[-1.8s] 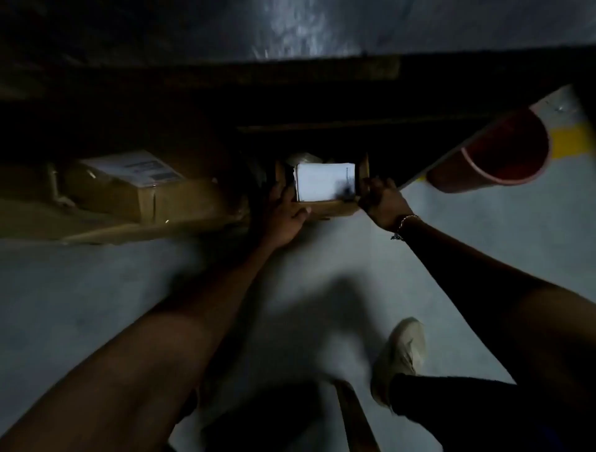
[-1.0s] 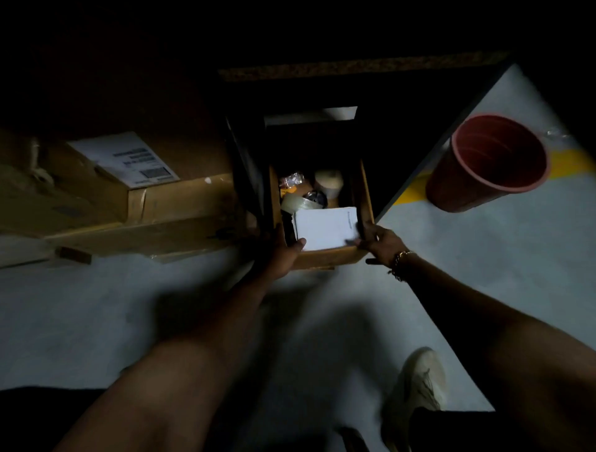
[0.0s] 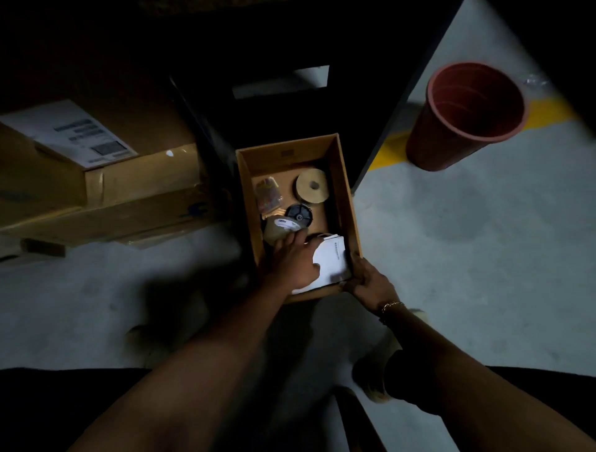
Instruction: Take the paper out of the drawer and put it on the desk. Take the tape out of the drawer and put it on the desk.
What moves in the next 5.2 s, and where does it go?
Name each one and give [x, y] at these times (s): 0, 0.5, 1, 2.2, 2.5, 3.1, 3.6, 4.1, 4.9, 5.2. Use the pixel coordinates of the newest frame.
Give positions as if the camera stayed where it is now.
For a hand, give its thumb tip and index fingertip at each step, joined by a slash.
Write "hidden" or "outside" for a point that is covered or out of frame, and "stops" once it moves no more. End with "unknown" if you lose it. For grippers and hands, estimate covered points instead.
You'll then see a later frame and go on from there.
stack of white paper: [317, 264] [318, 264] [319, 267] hidden hidden outside hidden hidden hidden hidden
clear tape roll with brown core: hidden hidden [322, 248] [322, 248] [322, 248] [322, 248] [322, 248] [322, 257] [319, 258] [327, 230]
left hand: [316, 264]/[321, 236] [307, 267]/[328, 240] [311, 265]/[323, 268] unknown

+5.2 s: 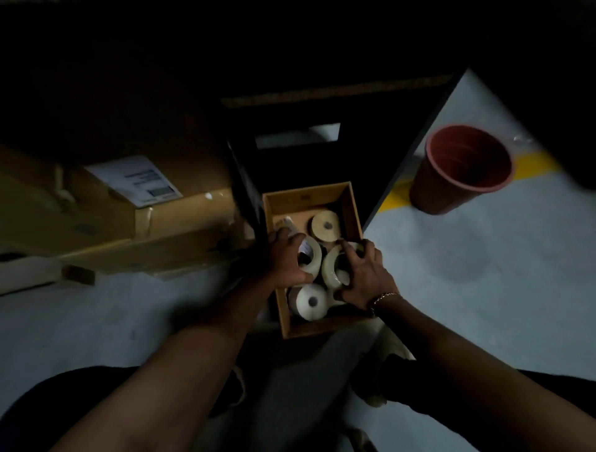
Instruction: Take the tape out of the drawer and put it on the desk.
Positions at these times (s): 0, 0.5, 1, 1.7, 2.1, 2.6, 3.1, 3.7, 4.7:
clear tape roll with white printed core: [303, 255] [246, 178] outside outside outside stops
clear tape roll with brown core: [343, 266] [368, 182] outside outside outside stops
large white label roll: [309, 302] [309, 302] [309, 302] [309, 302] [309, 302] [309, 302] [306, 296] [303, 289] [189, 120]
large white label roll with dark core: hidden [338, 288] [338, 288] [338, 288] [338, 288] [338, 288] [333, 287] [328, 285] [339, 140]
left hand: [312, 278]/[303, 233] [285, 249]/[248, 110] outside outside [484, 2]/outside [311, 294]/[320, 266] [317, 304]/[321, 294] [305, 306]/[311, 265] [214, 248]/outside
right hand: [334, 296]/[343, 239] [335, 249]/[374, 97] outside outside outside [336, 275]/[334, 246] [326, 290]/[325, 265] [324, 288]/[326, 265] [314, 245]/[359, 28]

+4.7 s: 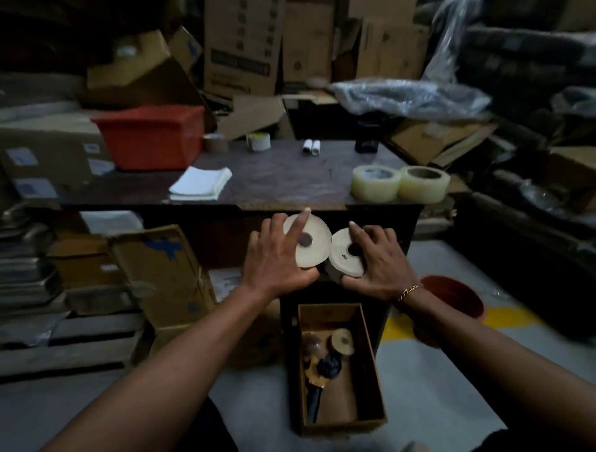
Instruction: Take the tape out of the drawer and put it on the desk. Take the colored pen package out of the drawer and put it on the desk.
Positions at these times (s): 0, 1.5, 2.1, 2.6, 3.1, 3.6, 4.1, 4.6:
large white label roll: [305, 241] [288, 178] stops
large white label roll with dark core: [350, 253] [329, 178] stops
colored pen package: [313, 346] [313, 346] [313, 346] [313, 346] [310, 338] [324, 323] [303, 268] [244, 184]
left hand: [316, 270]/[304, 210] [306, 177]/[268, 151] [322, 285]/[318, 273] [326, 360]/[317, 327] [318, 364]/[311, 330] [328, 327]/[319, 317] [306, 277]/[298, 255] [234, 187]/[233, 173]
right hand: [342, 279]/[354, 224] [324, 179]/[334, 153] [340, 260]/[342, 266] [325, 337]/[323, 333] [317, 339]/[319, 341] [337, 337]/[326, 327] [310, 292]/[304, 275] [246, 199]/[239, 186]

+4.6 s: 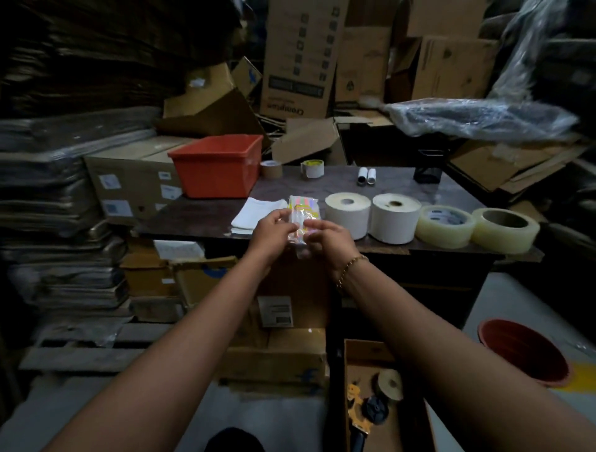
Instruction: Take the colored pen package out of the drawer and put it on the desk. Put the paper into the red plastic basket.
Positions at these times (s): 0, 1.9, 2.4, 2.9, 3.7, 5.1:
brown cardboard box drawer: [384, 404] [384, 399] [384, 360] [386, 339] hidden hidden
colored pen package: [304, 224] hidden hidden hidden [297, 208] [297, 208]
left hand: [296, 229]/[294, 213] outside/[359, 423] unknown
right hand: [307, 243]/[301, 228] outside/[424, 446] [399, 383]/[409, 365] [411, 377]/[419, 357] [347, 212]/[352, 218] [266, 209]/[270, 214]

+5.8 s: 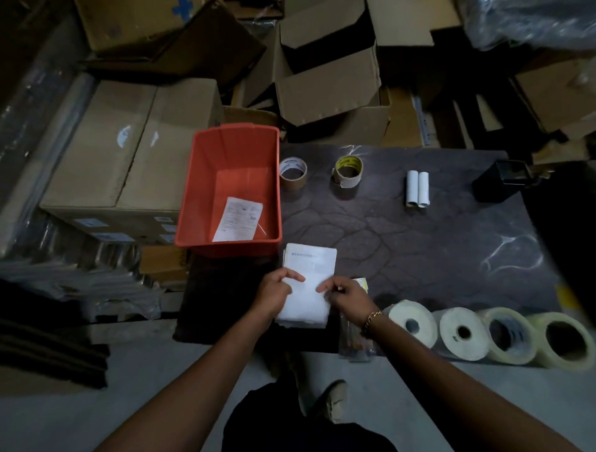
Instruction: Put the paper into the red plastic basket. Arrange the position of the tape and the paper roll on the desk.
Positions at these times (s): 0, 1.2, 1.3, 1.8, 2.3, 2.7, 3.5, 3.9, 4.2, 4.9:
stack of white paper: [306, 284] [263, 197] [246, 184] [239, 220] [241, 199] [245, 204] stops
thin brown tape roll: [292, 173] [292, 173] [292, 173] [292, 173] [292, 173] [292, 173] [292, 173] [292, 173] [292, 173] [332, 172]
thin tape roll with yellow core: [348, 171] [348, 171] [348, 171] [348, 171] [348, 171] [348, 171] [348, 171] [348, 171] [348, 171] [365, 173]
left hand: [287, 295]/[304, 283] [241, 218]/[252, 210] [224, 201]/[234, 189] [237, 221]/[234, 225] [236, 202]/[240, 207] [236, 191]/[242, 183] [387, 263]/[384, 251] [347, 233]/[338, 219] [323, 194]/[310, 169] [344, 182]/[330, 156]
right hand: [334, 300]/[319, 294] [290, 211]/[279, 206] [270, 196]/[260, 189] [236, 224]/[242, 226] [247, 203]/[247, 205] [242, 194]/[242, 183] [433, 264]/[434, 257] [387, 239]/[386, 228] [347, 195]/[356, 174] [360, 184]/[366, 156]

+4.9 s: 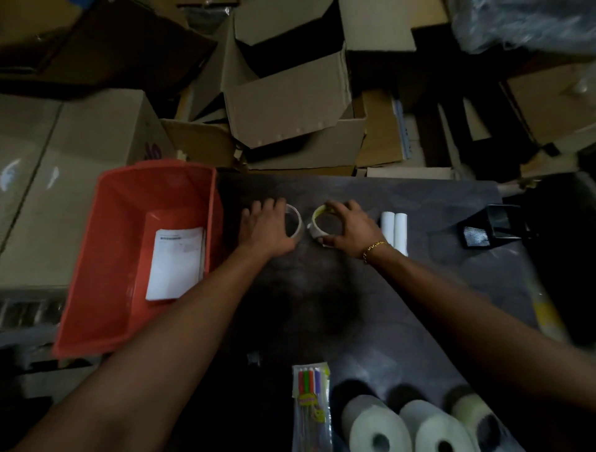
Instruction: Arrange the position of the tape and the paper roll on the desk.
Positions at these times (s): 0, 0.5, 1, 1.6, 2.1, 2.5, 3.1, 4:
clear tape roll with white printed core: [482, 424] [482, 424] [482, 424] [488, 429] [499, 377] [321, 259] [262, 222] [258, 228]
clear tape roll with brown core: [575, 447] [575, 447] [575, 447] [571, 450] [581, 389] [398, 266] [303, 221] [307, 225]
thin brown tape roll: [285, 222] [455, 316] [494, 365] [485, 362] stops
thin tape roll with yellow core: [327, 223] [503, 317] [533, 370] [538, 372] stops
slim white paper roll: [387, 229] [387, 229] [387, 229] [387, 229] [387, 229] [387, 229] [387, 229] [385, 247]
slim white paper roll: [400, 234] [400, 234] [400, 234] [400, 234] [400, 234] [400, 234] [400, 234] [400, 250]
left hand: [299, 238]/[283, 201] [473, 342]/[454, 286] [519, 401]/[495, 335] outside/[515, 407] [556, 432]/[516, 338] [350, 290]/[318, 225] [278, 242]/[258, 193] [397, 286]/[397, 266]
right hand: [320, 240]/[328, 201] [501, 340]/[505, 296] [534, 403]/[539, 339] outside/[569, 407] [586, 440]/[594, 347] [392, 306]/[400, 232] [293, 245]/[306, 192] [397, 272]/[393, 260]

